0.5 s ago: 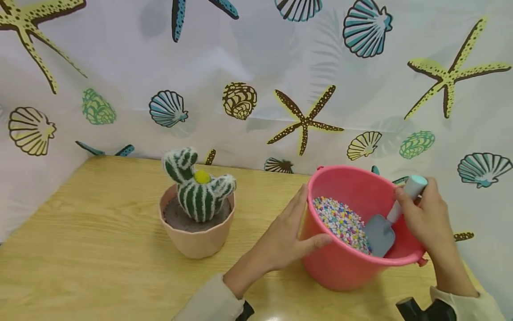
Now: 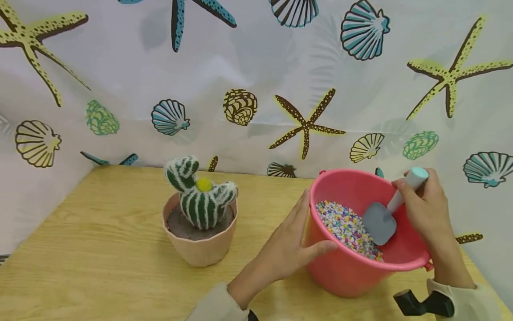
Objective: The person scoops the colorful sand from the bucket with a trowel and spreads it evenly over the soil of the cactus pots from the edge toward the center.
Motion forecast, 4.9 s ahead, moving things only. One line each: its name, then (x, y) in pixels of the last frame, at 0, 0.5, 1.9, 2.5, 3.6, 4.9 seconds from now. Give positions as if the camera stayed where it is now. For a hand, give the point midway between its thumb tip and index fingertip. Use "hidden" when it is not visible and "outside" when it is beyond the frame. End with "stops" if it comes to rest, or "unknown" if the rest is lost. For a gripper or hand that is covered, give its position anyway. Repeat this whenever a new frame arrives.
light blue trowel: (391, 208) (390, 205) (384, 204) (385, 206) (365, 210) (372, 204)
right hand: (375, 175) (371, 173) (377, 178) (377, 176) (361, 175) (376, 172)

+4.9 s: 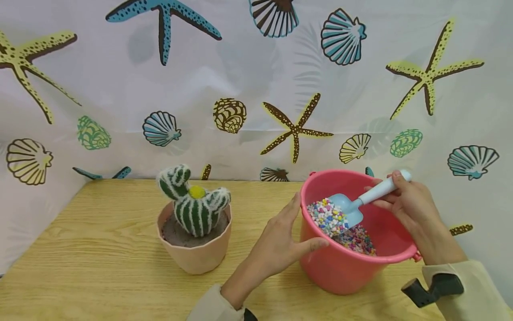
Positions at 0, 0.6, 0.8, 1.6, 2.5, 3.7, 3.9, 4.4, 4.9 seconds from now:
light blue trowel: (361, 202) (362, 197) (363, 193) (374, 195) (372, 186) (334, 182) (326, 182) (304, 184) (292, 187)
right hand: (363, 171) (368, 166) (368, 163) (376, 165) (382, 164) (352, 159) (343, 160) (321, 160) (307, 162)

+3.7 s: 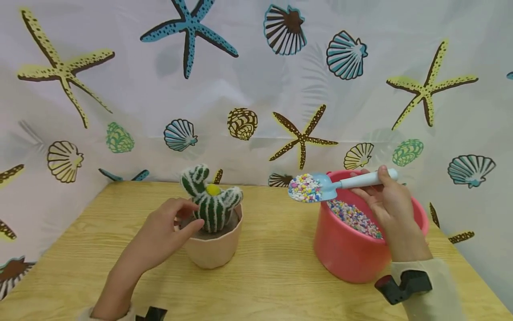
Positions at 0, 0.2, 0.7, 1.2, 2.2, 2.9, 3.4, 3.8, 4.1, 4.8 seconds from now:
light blue trowel: (338, 185) (331, 184) (310, 185) (300, 189) (290, 190) (283, 193) (276, 194) (270, 194) (272, 192) (269, 194)
right hand: (355, 164) (347, 164) (326, 164) (314, 166) (304, 166) (293, 168) (283, 167) (273, 163) (273, 160) (266, 165)

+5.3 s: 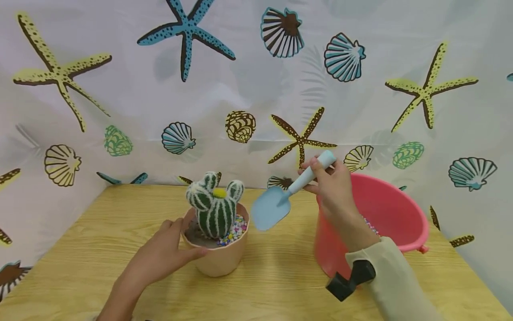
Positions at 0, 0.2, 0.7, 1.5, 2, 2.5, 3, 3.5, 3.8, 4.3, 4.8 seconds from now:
light blue trowel: (289, 193) (301, 190) (339, 180) (387, 187) (389, 194) (388, 201) (383, 210) (368, 195) (374, 194) (371, 206) (366, 201)
left hand: (194, 222) (193, 222) (201, 228) (251, 235) (285, 210) (306, 200) (317, 200) stops
right hand: (292, 159) (306, 156) (346, 148) (386, 156) (375, 163) (365, 170) (359, 176) (357, 164) (366, 162) (356, 173) (367, 168)

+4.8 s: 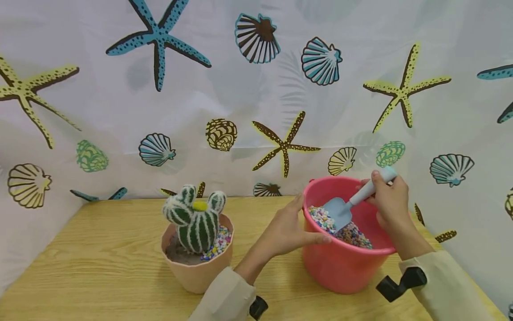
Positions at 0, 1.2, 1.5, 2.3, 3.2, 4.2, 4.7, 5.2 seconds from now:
light blue trowel: (351, 204) (355, 200) (356, 198) (357, 196) (351, 191) (315, 192) (299, 195) (285, 200)
left hand: (302, 207) (301, 206) (301, 206) (298, 207) (269, 208) (230, 220) (208, 232) (176, 234)
right hand: (350, 170) (364, 174) (365, 174) (369, 175) (362, 170) (328, 168) (311, 171) (297, 174)

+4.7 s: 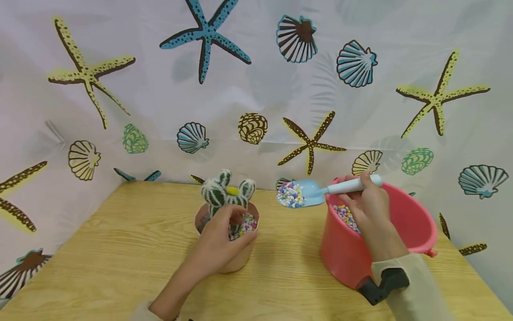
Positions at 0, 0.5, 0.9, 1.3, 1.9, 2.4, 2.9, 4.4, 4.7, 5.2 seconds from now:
light blue trowel: (325, 191) (311, 193) (305, 197) (297, 200) (289, 205) (287, 207) (285, 208) (284, 199) (275, 205) (277, 200)
left hand: (241, 215) (212, 214) (199, 207) (195, 201) (201, 214) (212, 217) stops
right hand: (339, 169) (325, 171) (319, 174) (312, 176) (303, 179) (298, 180) (296, 181) (283, 169) (274, 173) (276, 172)

